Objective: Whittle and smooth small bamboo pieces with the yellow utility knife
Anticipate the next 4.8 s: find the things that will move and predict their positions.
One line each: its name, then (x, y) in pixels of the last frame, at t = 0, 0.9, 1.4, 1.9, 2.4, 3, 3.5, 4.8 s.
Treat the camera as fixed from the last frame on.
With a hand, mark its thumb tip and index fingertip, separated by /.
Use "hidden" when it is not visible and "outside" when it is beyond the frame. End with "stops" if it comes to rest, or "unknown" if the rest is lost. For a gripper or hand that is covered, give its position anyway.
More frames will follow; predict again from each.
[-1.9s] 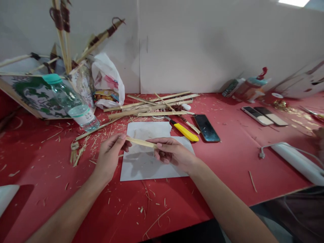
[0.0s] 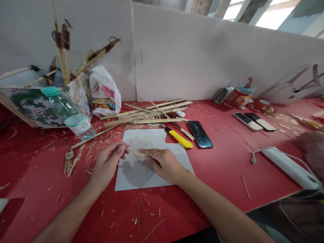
flat pointed bamboo strip: (142, 155) (145, 154) (151, 152) (147, 161) (150, 149) (147, 150) (148, 159) (141, 152)
long bamboo spear with brown wrapping: (171, 120) (171, 120) (171, 120) (171, 120) (171, 120) (171, 120) (169, 118) (191, 117)
left hand: (125, 146)/(128, 146) (128, 160)/(128, 147) (128, 160)/(127, 144) (129, 160)/(128, 145) (129, 160)/(128, 145) (129, 160)/(128, 147) (130, 160)/(134, 150) (131, 156)/(132, 155)
right hand: (149, 158)/(138, 151) (152, 156)/(143, 153) (160, 154)/(151, 151) (156, 160)/(146, 158) (158, 151)/(151, 148) (158, 149)/(153, 145) (167, 128)/(163, 124) (208, 134)/(202, 127)

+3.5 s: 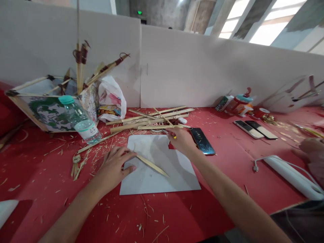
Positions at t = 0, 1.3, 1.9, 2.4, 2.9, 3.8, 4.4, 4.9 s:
flat pointed bamboo strip: (151, 165) (146, 155) (137, 143) (146, 153) (148, 158) (146, 159) (147, 160) (155, 169)
long bamboo spear with brown wrapping: (171, 124) (194, 125) (149, 130) (148, 136) stops
left hand: (134, 165)/(138, 155) (135, 161)/(137, 160) (120, 147)/(125, 147) (135, 156)/(137, 153) (133, 158)/(138, 157) (138, 166)/(137, 154) stops
right hand: (170, 135)/(166, 131) (209, 141)/(203, 134) (166, 134)/(161, 131) (158, 151)/(152, 149) (154, 160)/(147, 159) (152, 161)/(141, 159) (157, 168)/(149, 165) (162, 174)/(152, 172)

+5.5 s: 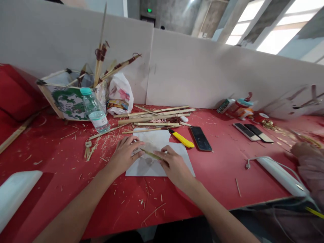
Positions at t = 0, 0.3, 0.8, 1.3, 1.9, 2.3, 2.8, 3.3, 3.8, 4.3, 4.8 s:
flat pointed bamboo strip: (153, 156) (148, 140) (126, 116) (124, 126) (112, 139) stops
long bamboo spear with brown wrapping: (151, 130) (151, 130) (151, 128) (194, 105) (141, 157) (128, 154) (129, 158) (126, 159) (120, 174) (118, 175) (119, 177)
yellow and black utility knife: (182, 139) (182, 139) (182, 139) (182, 139) (182, 139) (181, 138) (182, 138) (185, 133) (194, 171) (179, 181) (175, 178)
left hand: (143, 152)/(145, 144) (135, 141)/(135, 142) (109, 127)/(111, 127) (113, 130)/(113, 130) (148, 156)/(154, 144) (139, 154)/(141, 153) (148, 155)/(148, 152) (162, 155)/(161, 157) (162, 162)/(162, 163) stops
right hand: (163, 160)/(152, 152) (162, 135)/(158, 128) (155, 129)/(150, 128) (186, 110)/(187, 109) (147, 155)/(146, 153) (184, 140)/(181, 137) (182, 140)/(181, 134) (187, 137)/(184, 130) (197, 180)/(193, 163) (182, 193)/(180, 174) (181, 199)/(176, 176)

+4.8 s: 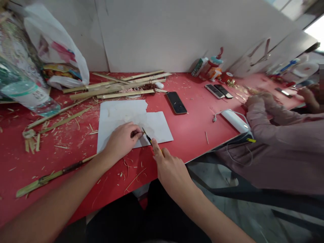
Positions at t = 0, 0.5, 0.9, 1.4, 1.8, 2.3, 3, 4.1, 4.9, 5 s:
long bamboo spear with brown wrapping: (89, 159) (90, 160) (88, 161) (89, 161) (86, 163) (83, 163) (83, 164) (87, 161) (90, 154) (90, 155)
yellow and black utility knife: (151, 142) (154, 145) (154, 146) (155, 147) (157, 150) (154, 152) (159, 157) (176, 154) (157, 150) (155, 151)
right hand: (161, 160)/(155, 142) (160, 158)/(155, 140) (162, 162)/(157, 143) (161, 161)/(158, 144) (161, 162)/(156, 144) (161, 164)/(155, 146) (162, 165)/(157, 147) (177, 163)/(174, 145) (163, 164)/(157, 146) (161, 165)/(156, 146)

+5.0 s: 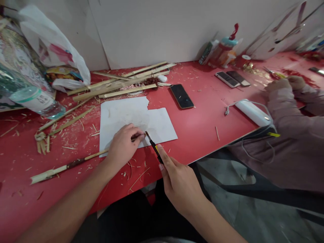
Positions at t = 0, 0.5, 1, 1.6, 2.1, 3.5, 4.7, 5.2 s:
long bamboo spear with brown wrapping: (93, 156) (93, 156) (91, 158) (92, 164) (92, 164) (92, 165) (68, 128) (70, 133)
yellow and black utility knife: (157, 151) (164, 151) (160, 152) (153, 144) (153, 143) (159, 152) (141, 107) (140, 106)
left hand: (143, 134)/(144, 136) (144, 134)/(144, 136) (143, 135)/(143, 136) (142, 134)/(141, 137) (142, 134)/(141, 136) (144, 135)/(143, 136) (114, 119)/(118, 114) (122, 124)/(131, 121)
right hand: (164, 165)/(158, 145) (168, 162)/(163, 144) (165, 162)/(160, 145) (163, 163)/(156, 143) (165, 167)/(156, 143) (165, 164)/(161, 145) (140, 109)/(140, 115) (133, 118)/(136, 118)

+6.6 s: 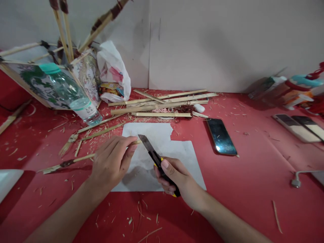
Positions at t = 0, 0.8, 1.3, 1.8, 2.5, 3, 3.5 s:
long bamboo spear with brown wrapping: (92, 156) (94, 156) (94, 159) (99, 158) (96, 161) (98, 158) (99, 157)
yellow and black utility knife: (159, 165) (161, 167) (161, 168) (163, 168) (166, 171) stops
left hand: (134, 146)/(137, 140) (134, 147)/(138, 140) (136, 147)/(139, 141) (137, 146)/(140, 140) (138, 148)/(141, 146) (138, 147)/(141, 146) (139, 145)/(142, 140)
right hand: (163, 157)/(161, 177) (162, 157)/(158, 176) (162, 156)/(158, 175) (163, 153)/(156, 168) (164, 154)/(159, 168) (164, 154)/(159, 169) (162, 158)/(159, 165)

